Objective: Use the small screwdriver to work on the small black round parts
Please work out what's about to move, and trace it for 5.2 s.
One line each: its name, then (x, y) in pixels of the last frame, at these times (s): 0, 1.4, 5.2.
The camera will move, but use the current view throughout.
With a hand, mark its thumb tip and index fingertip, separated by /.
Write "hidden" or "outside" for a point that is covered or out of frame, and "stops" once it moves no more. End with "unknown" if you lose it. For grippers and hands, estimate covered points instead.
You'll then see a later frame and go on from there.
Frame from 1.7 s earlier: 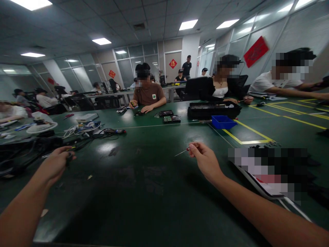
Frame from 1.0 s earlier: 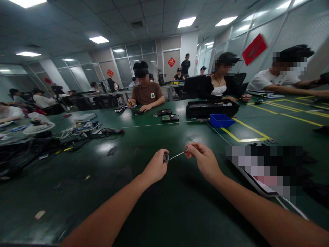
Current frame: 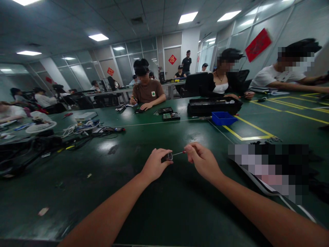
small screwdriver: (182, 152) (190, 141) (186, 144)
black cylindrical part with silver rim: (168, 157) (179, 161) hidden
left hand: (172, 162)/(173, 152) (184, 165)/(184, 157) unknown
right hand: (187, 147)/(184, 150) (196, 137)/(194, 137) (191, 140)/(189, 140)

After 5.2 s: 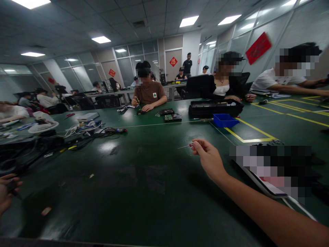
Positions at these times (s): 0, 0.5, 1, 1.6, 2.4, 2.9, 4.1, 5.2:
small screwdriver: (188, 145) (188, 146) (187, 148) (187, 153) (183, 151) (183, 155) (193, 141) (191, 142)
black cylindrical part with silver rim: hidden hidden (41, 170) (144, 146) (167, 156) (168, 157) (175, 160) (143, 150)
right hand: (194, 142)/(192, 142) (194, 142)/(191, 142) (192, 142)/(190, 144) (191, 144)/(190, 150) (188, 148)/(185, 147) (188, 150)/(185, 154) (202, 137)/(200, 138) (199, 140)/(196, 140)

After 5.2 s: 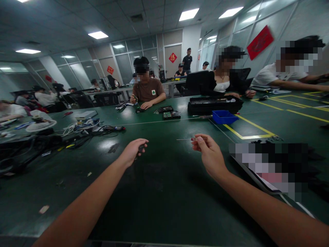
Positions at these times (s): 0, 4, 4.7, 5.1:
small screwdriver: (189, 139) (186, 143) (183, 151) (185, 154)
black cylindrical part with silver rim: hidden (46, 161) (154, 148) (167, 156)
left hand: (146, 140)/(148, 142) (49, 162)/(50, 155) (156, 147)/(160, 143) (167, 160)/(171, 150)
right hand: (197, 137)/(194, 137) (193, 138)/(191, 139) (189, 142)/(187, 147) (189, 143)/(187, 149)

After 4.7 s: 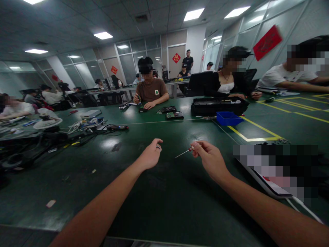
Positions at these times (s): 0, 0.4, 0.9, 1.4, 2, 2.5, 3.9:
black cylindrical part with silver rim: (157, 148) (170, 156) stops
left hand: (159, 147)/(163, 143) (170, 159)/(174, 150) (173, 158)/(175, 149) (173, 159)/(176, 150) (173, 158)/(175, 149) (174, 157)/(175, 148) (173, 159)/(176, 151)
right hand: (193, 142)/(191, 148) (193, 143)/(191, 149) (192, 144)/(190, 145) (190, 149)/(186, 153) (192, 148)/(188, 145) (196, 141)/(192, 144) (191, 148)/(189, 150)

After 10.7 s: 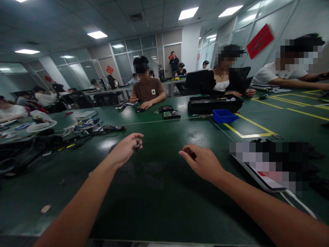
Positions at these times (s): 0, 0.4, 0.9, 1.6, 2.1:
small screwdriver: (185, 155) (184, 157) (182, 159) (182, 149) (182, 150)
black cylindrical part with silver rim: (137, 143) (170, 152) stops
left hand: (139, 145)/(144, 137) (169, 153)/(176, 152) (170, 157)/(174, 151) (170, 156)/(172, 147) (171, 157)/(173, 149)
right hand: (181, 153)/(182, 154) (180, 154)/(182, 156) (177, 161)/(179, 161) (188, 147)/(184, 146) (186, 148)/(183, 146)

